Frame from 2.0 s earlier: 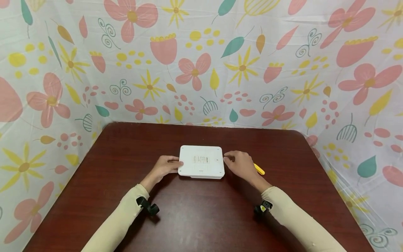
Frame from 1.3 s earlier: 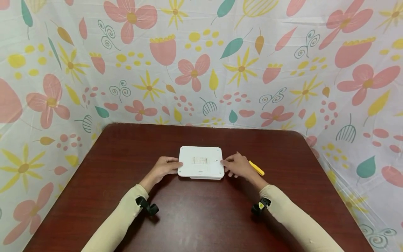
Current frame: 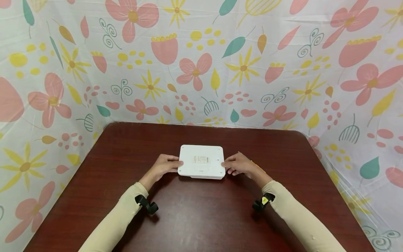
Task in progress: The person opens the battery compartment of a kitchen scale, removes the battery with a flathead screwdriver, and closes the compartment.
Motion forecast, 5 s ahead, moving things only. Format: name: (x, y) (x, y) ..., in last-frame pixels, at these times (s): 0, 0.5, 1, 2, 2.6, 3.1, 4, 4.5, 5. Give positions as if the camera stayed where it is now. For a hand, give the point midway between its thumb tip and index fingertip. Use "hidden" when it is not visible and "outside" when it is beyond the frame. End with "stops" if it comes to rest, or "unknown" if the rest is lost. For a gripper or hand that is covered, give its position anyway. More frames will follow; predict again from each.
white digital kitchen scale: (201, 162) (201, 156) (201, 154) (202, 157) (202, 165) (202, 170) (201, 172) (201, 175) (201, 176)
left hand: (188, 162) (188, 158) (188, 156) (186, 160) (186, 165) (184, 165) (188, 169) stops
right hand: (228, 165) (229, 161) (229, 159) (233, 164) (232, 165) (232, 167) (231, 171) (231, 173) (231, 174)

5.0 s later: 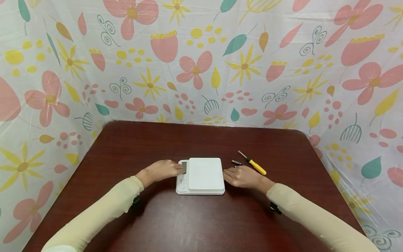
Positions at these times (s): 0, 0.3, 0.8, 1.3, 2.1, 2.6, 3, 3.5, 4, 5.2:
left hand: (186, 170) (186, 170) (184, 165) (186, 155) (188, 163) (186, 164) (189, 162) (187, 163) (186, 167) (189, 186)
right hand: (231, 174) (232, 174) (234, 173) (236, 182) (228, 196) (227, 196) (230, 195) (229, 191) (234, 173) (219, 157)

